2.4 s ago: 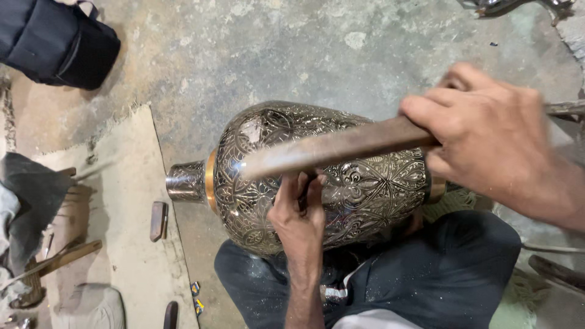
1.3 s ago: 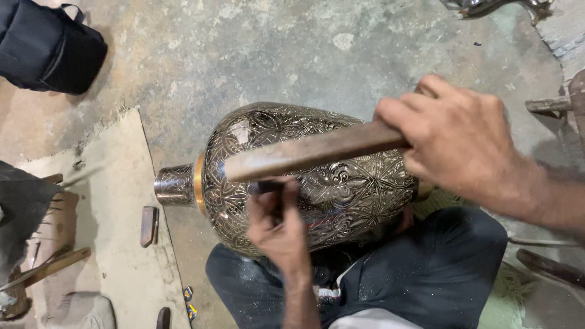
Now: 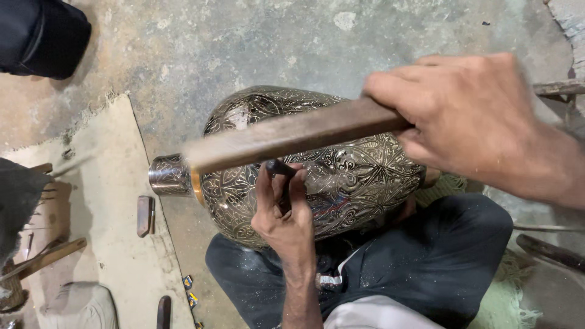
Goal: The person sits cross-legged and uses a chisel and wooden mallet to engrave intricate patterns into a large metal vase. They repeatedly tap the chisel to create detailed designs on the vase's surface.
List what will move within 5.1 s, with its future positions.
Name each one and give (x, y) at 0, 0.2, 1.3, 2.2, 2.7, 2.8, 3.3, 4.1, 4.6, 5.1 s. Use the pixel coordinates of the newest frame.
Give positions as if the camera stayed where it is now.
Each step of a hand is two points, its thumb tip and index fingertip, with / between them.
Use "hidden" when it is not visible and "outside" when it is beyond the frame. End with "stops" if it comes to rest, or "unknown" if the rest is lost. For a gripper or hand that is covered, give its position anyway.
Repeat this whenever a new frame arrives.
wooden mallet stick: (306, 132) (318, 137) (367, 125) (383, 145) (496, 179) (517, 212) (454, 157) (360, 197) (334, 209) (327, 220)
dark metal chisel: (285, 171) (289, 172) (303, 164) (309, 171) (210, 212) (244, 207) (295, 194) (297, 207) (300, 214) (301, 215)
left hand: (294, 178)/(269, 158) (296, 175)/(274, 158) (309, 179)/(296, 154) (312, 182)/(305, 155) (230, 209)/(208, 200) (261, 208)/(239, 196) (306, 193)/(278, 188) (296, 192)/(269, 190) (303, 191)/(280, 182) (306, 197)/(290, 183)
right hand: (398, 114)/(386, 96) (402, 112)/(392, 101) (444, 139)/(441, 124) (466, 166)/(447, 139) (468, 205)/(478, 196) (466, 221)/(476, 216) (499, 215)/(498, 167) (446, 203)/(394, 181) (430, 193)/(372, 185) (424, 197)/(371, 190)

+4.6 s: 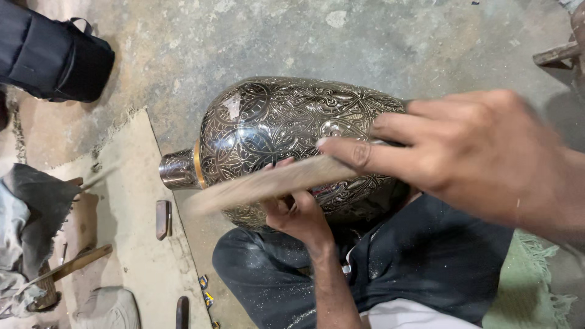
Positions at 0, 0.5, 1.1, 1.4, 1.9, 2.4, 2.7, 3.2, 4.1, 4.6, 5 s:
wooden mallet stick: (297, 176) (284, 182) (286, 171) (317, 161) (286, 156) (309, 151) (284, 138) (317, 156) (296, 169) (301, 170) (321, 157)
dark metal chisel: (287, 198) (290, 200) (288, 192) (290, 188) (290, 179) (295, 173) (293, 167) (295, 185) (293, 193) (293, 194) (244, 193)
left hand: (289, 176)/(266, 169) (293, 183)/(276, 169) (289, 174)/(270, 166) (292, 174)/(270, 167) (292, 171)/(279, 164) (298, 170)/(277, 159) (304, 169)/(292, 158) (303, 172)/(288, 158) (301, 173)/(294, 166) (299, 181)/(289, 175) (263, 184)/(249, 183)
right hand: (389, 153)/(330, 149) (377, 154)/(322, 149) (386, 154)/(339, 144) (391, 147)/(346, 134) (394, 153)/(352, 130) (391, 131)/(367, 123) (398, 141)/(368, 124) (388, 139)/(380, 131) (393, 146)/(373, 134) (387, 142)/(375, 136) (414, 146)/(398, 140)

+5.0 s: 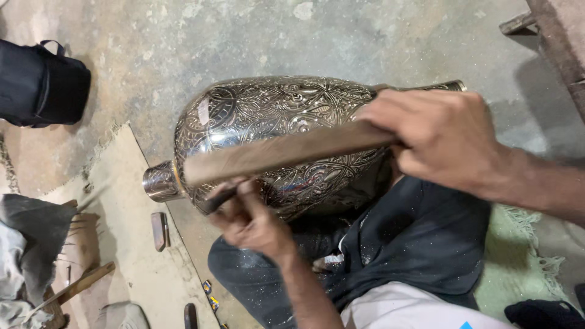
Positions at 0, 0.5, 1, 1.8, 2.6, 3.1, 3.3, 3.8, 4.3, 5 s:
wooden mallet stick: (297, 149) (439, 62) (310, 70) (244, 103) (243, 95) (255, 99) (263, 100) (279, 84) (261, 99) (286, 94)
dark metal chisel: (227, 196) (248, 124) (254, 127) (254, 132) (256, 129) (265, 129) (268, 129) (264, 126) (270, 128) (272, 131)
left hand: (244, 184)/(231, 185) (260, 128)/(234, 116) (267, 132)/(242, 120) (264, 130)/(240, 125) (269, 130)/(255, 123) (272, 129)/(259, 122) (273, 128)/(257, 119) (274, 132)/(266, 120) (277, 133)/(264, 119) (279, 136)/(274, 123)
right hand: (387, 126)/(370, 121) (461, 121)/(465, 97) (405, 69)/(389, 45) (333, 62)/(321, 49) (347, 62)/(323, 44) (338, 63)/(324, 42) (349, 61)/(332, 47) (368, 63)/(358, 47) (355, 61)/(337, 49) (361, 59)/(361, 52)

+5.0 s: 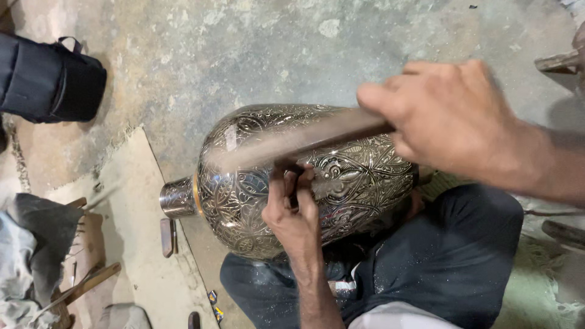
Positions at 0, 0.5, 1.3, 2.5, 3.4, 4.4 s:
wooden mallet stick: (311, 137) (295, 142) (311, 150) (449, 153) (303, 140) (246, 194)
dark metal chisel: (293, 171) (296, 169) (301, 174) (244, 190) (251, 180) (263, 212)
left hand: (300, 176)/(296, 163) (306, 173)/(302, 167) (301, 177)/(295, 164) (258, 189)/(233, 182) (265, 183)/(241, 169) (264, 197)/(235, 190)
right hand: (391, 108)/(391, 103) (395, 116)/(376, 105) (392, 123)/(378, 111) (445, 208)/(448, 183) (398, 139)/(374, 101) (328, 128)/(329, 132)

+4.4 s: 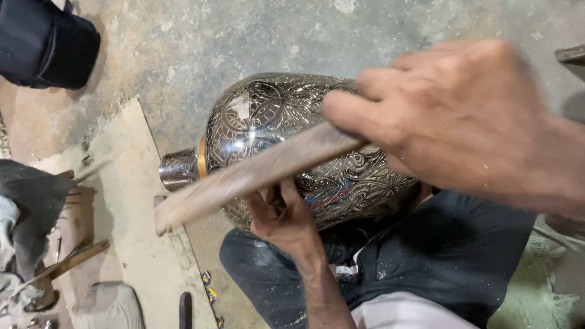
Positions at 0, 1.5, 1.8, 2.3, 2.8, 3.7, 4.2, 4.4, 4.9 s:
wooden mallet stick: (270, 169) (275, 175) (258, 201) (267, 181) (276, 183) (274, 145) (297, 141) (304, 142) (287, 90)
dark metal chisel: (276, 194) (284, 198) (287, 210) (285, 199) (286, 200) (283, 166) (292, 163) (295, 163) (292, 157)
left hand: (278, 178)/(249, 169) (285, 184)/(278, 184) (287, 186)/(284, 186) (288, 183)/(277, 176) (289, 176)/(275, 170) (293, 169)/(284, 158) (300, 168)/(297, 157) stops
right hand: (368, 105)/(368, 109) (349, 134)/(352, 119) (334, 145)/(348, 132) (357, 130)/(357, 122) (356, 131)/(366, 126) (386, 131)/(373, 107) (400, 125)/(383, 99) (410, 131)/(388, 108) (410, 149)/(406, 118)

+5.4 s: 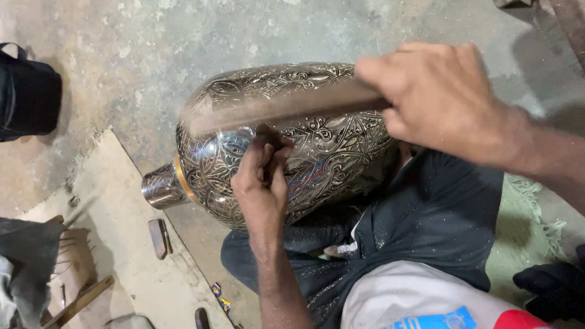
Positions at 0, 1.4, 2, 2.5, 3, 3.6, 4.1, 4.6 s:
wooden mallet stick: (292, 105) (415, 76) (328, 76) (295, 87) (279, 101) (286, 114) (263, 122) (293, 124)
dark metal chisel: (272, 139) (253, 136) (255, 135) (251, 139) (249, 143) (259, 152) (255, 155) (255, 166)
left hand: (278, 153)/(270, 139) (258, 150)/(238, 125) (262, 152)/(241, 125) (260, 154)/(241, 131) (259, 154)/(248, 136) (264, 158)/(247, 142) (265, 157)/(255, 149) (262, 161)/(248, 152)
right hand: (390, 101)/(381, 83) (442, 133)/(442, 107) (406, 99)/(395, 67) (395, 99)/(371, 63) (374, 95)/(352, 66) (374, 94)/(352, 72) (359, 90)/(335, 77) (393, 104)/(370, 89)

